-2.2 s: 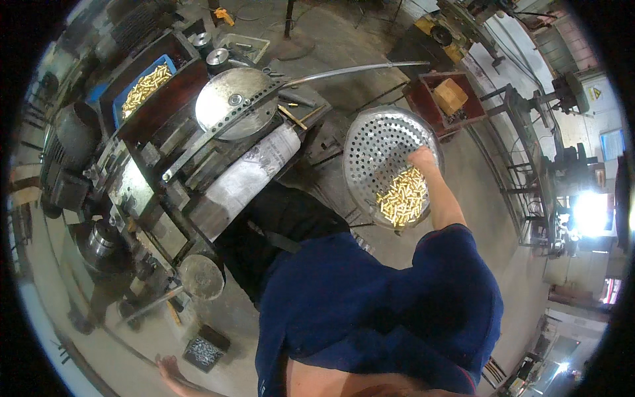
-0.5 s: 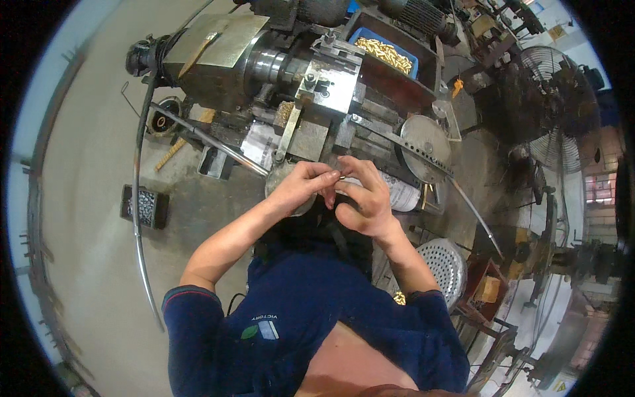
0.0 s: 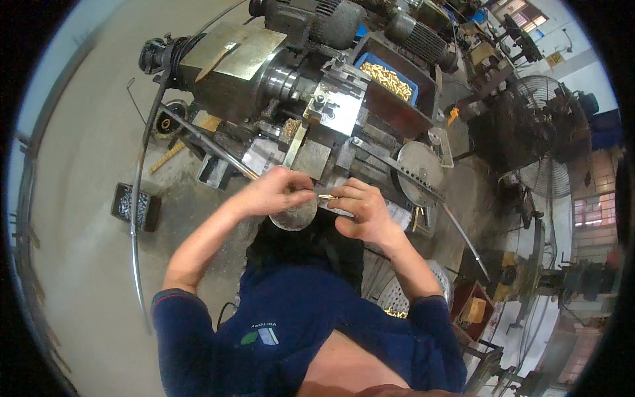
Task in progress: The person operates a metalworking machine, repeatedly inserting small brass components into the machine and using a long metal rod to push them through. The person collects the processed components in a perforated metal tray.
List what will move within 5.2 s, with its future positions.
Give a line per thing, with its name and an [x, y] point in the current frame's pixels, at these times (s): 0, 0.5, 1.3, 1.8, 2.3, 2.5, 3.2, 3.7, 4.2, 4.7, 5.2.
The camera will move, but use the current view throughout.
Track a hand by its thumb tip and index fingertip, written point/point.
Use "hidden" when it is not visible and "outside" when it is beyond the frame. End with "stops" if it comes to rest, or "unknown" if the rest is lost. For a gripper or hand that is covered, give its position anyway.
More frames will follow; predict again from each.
small brass component: [325, 197] [301, 91] [299, 89] [309, 93] [298, 91] stops
long curved metal lever: [135, 198] [136, 185] [135, 176] [100, 162] [109, 163] stops
long metal feed lever with disc: [462, 236] [462, 236] [462, 236] [462, 236] [470, 240] [469, 240] [426, 245] [423, 242] [465, 238] stops
small dark switch handle: hidden hidden hidden hidden [209, 170] [198, 167] hidden hidden [195, 159] [211, 172] [192, 164]
left hand: [308, 193]/[304, 190] [138, 218]/[130, 203] [136, 215]/[128, 209] [97, 187]/[95, 182] [203, 178]/[201, 169] [193, 174]/[193, 169] [201, 126]/[200, 132] [198, 128]/[198, 134] [197, 157]/[190, 157] [217, 176]/[208, 175] [190, 164]/[182, 161]
right hand: [343, 218]/[334, 203] [312, 105]/[312, 98] [303, 104]/[302, 101] [312, 102]/[310, 96] [423, 187]/[424, 178] [443, 208]/[445, 198] [418, 266]/[422, 265] [416, 264]/[419, 265] [425, 240]/[437, 225] [407, 238]/[410, 227] [351, 132]/[348, 112]

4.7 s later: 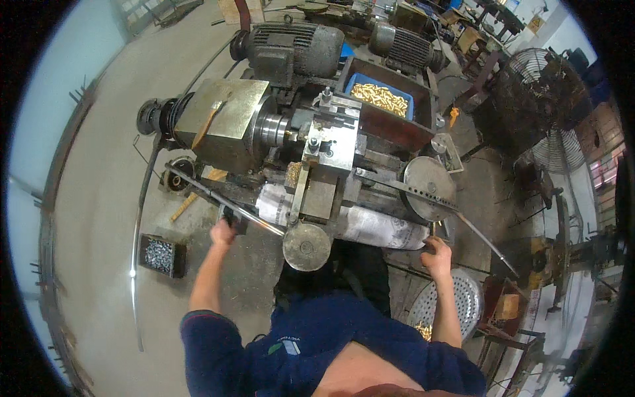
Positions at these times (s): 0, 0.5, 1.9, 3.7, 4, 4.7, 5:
small brass component: [291, 135] [291, 135] [296, 137] [327, 218] [326, 216] [397, 122] hidden
long curved metal lever: [138, 223] [138, 223] [154, 234] [162, 248] stops
small dark switch handle: [227, 220] [207, 217] hidden hidden hidden hidden hidden
left hand: [234, 223]/[225, 223] [205, 217]/[197, 216] [167, 265]/[155, 257] [330, 228]/[333, 227] [328, 226]/[335, 229] [252, 227]/[252, 223] [247, 227]/[248, 224]
right hand: [426, 253]/[427, 241] [348, 167]/[341, 148] [308, 153]/[310, 145] [338, 244]/[326, 222] [341, 242]/[329, 222] [399, 136]/[395, 123] [420, 98]/[420, 83]

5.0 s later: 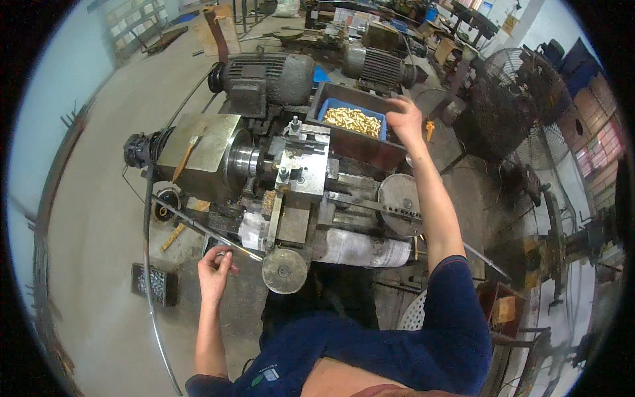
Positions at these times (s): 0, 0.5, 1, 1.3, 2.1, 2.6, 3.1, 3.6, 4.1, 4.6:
small brass component: hidden hidden hidden [437, 334] [371, 264] [303, 262] [263, 262] [263, 168] [255, 171] [260, 168]
long curved metal lever: [147, 268] [147, 268] [147, 268] [147, 268] [147, 268] [147, 268] [147, 268] [140, 278] [127, 269] [100, 256]
left hand: [229, 253]/[231, 250] [222, 221]/[221, 214] [222, 218]/[222, 211] [221, 218]/[220, 212] [287, 239]/[288, 232] [308, 253]/[306, 261] [266, 259]/[266, 260] [159, 304]/[145, 290] [140, 296]/[135, 290] [122, 260]/[116, 252]
right hand: [390, 117]/[390, 103] [477, 250]/[479, 241] [443, 333]/[447, 333] [438, 336]/[442, 335] [371, 289]/[369, 268] [322, 283]/[311, 265] [304, 263]/[290, 254] [277, 170]/[272, 166] [271, 173]/[275, 169] [291, 177]/[287, 167]

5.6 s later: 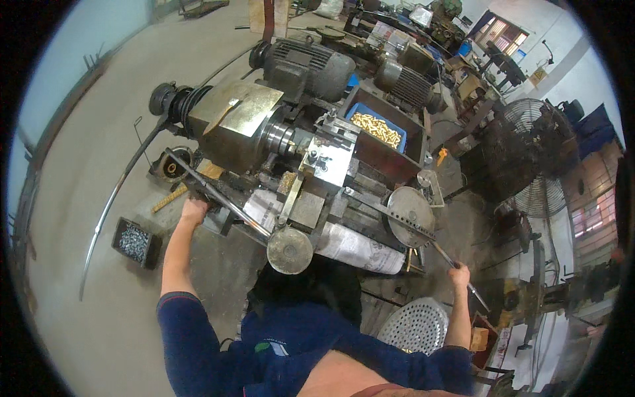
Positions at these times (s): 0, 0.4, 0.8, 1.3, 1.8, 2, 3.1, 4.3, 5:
small brass component: [299, 147] [299, 147] [299, 147] [299, 147] [299, 147] [299, 147] [290, 147] [310, 133] hidden
long curved metal lever: [111, 198] [111, 198] [111, 198] [111, 198] [111, 198] [111, 198] [127, 195] [147, 200] [146, 193]
long metal feed lever with disc: [458, 271] [440, 272] [411, 283] [434, 274] [462, 272] stops
small dark switch handle: [199, 199] [188, 211] [192, 211] [198, 212] [204, 212] [206, 213] hidden hidden hidden
left hand: [200, 215]/[201, 212] [190, 215]/[186, 205] [200, 173]/[200, 183] [206, 179]/[206, 184] [207, 214]/[196, 209] [213, 216]/[201, 217] [123, 227]/[116, 223] [145, 234]/[139, 229] [149, 221]/[147, 222]
right hand: [451, 270]/[456, 261] [441, 288]/[448, 286] [405, 308]/[405, 308] [435, 292]/[441, 293] [409, 285]/[420, 272] [398, 290]/[402, 280] [295, 158]/[297, 154] [310, 152]/[316, 147] [400, 197]/[401, 183]

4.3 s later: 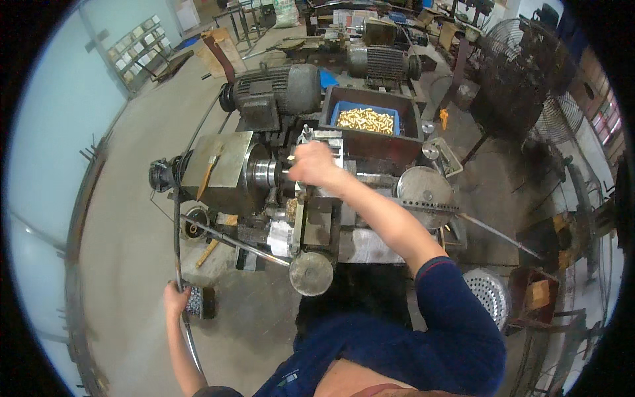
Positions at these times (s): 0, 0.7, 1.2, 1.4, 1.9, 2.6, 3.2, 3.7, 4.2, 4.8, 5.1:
small brass component: hidden hidden hidden hidden [465, 328] [418, 261] [328, 263] [292, 217] [283, 175] stops
long curved metal lever: [178, 263] [176, 256] [173, 228] [173, 228] [173, 228] [173, 228] [173, 228] [173, 228] [184, 281] [153, 271] [152, 259]
left hand: [188, 289]/[182, 287] [188, 278]/[187, 279] [177, 269]/[178, 271] [178, 270]/[178, 271] [178, 272]/[179, 272] [233, 258]/[229, 245] [331, 257]/[332, 264] [232, 257]/[231, 249] [196, 310]/[184, 305] [148, 295]/[145, 293] [156, 277]/[150, 271]
right hand: [302, 173]/[307, 166] [410, 181]/[407, 166] [488, 315]/[489, 316] [466, 333]/[467, 329] [458, 338]/[462, 332] [418, 288]/[414, 265] [347, 283]/[335, 268] [323, 227]/[311, 218] [298, 181]/[291, 175] [297, 180]/[297, 176] [334, 173]/[329, 163]

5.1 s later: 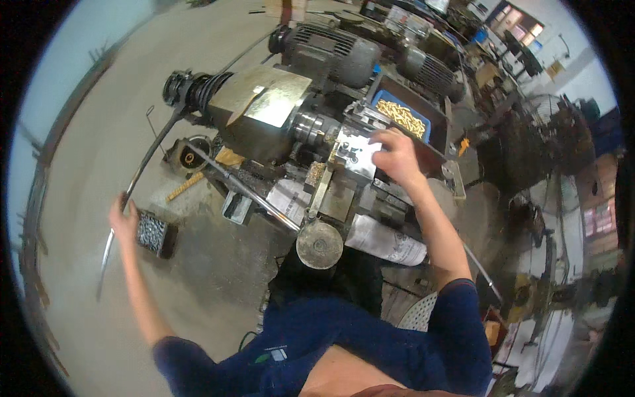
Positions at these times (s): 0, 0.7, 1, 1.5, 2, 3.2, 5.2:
long curved metal lever: [134, 184] [138, 205] [138, 205] [138, 205] [138, 205] [138, 205] [180, 171]
long metal feed lever with disc: [481, 270] [479, 265] [460, 262] [432, 275] [473, 266] [487, 267] [487, 267]
left hand: [130, 206]/[125, 197] [218, 202]/[213, 193] [221, 166]/[222, 173] [225, 164]/[224, 169] [228, 165]/[229, 174] [214, 221]/[209, 211] [171, 200]/[170, 195]
right hand: [376, 155]/[374, 144] [471, 265]/[478, 259] [460, 282]/[466, 282] [420, 307]/[420, 307] [471, 269]/[482, 261] [375, 171]/[372, 156] [464, 252]/[464, 245]

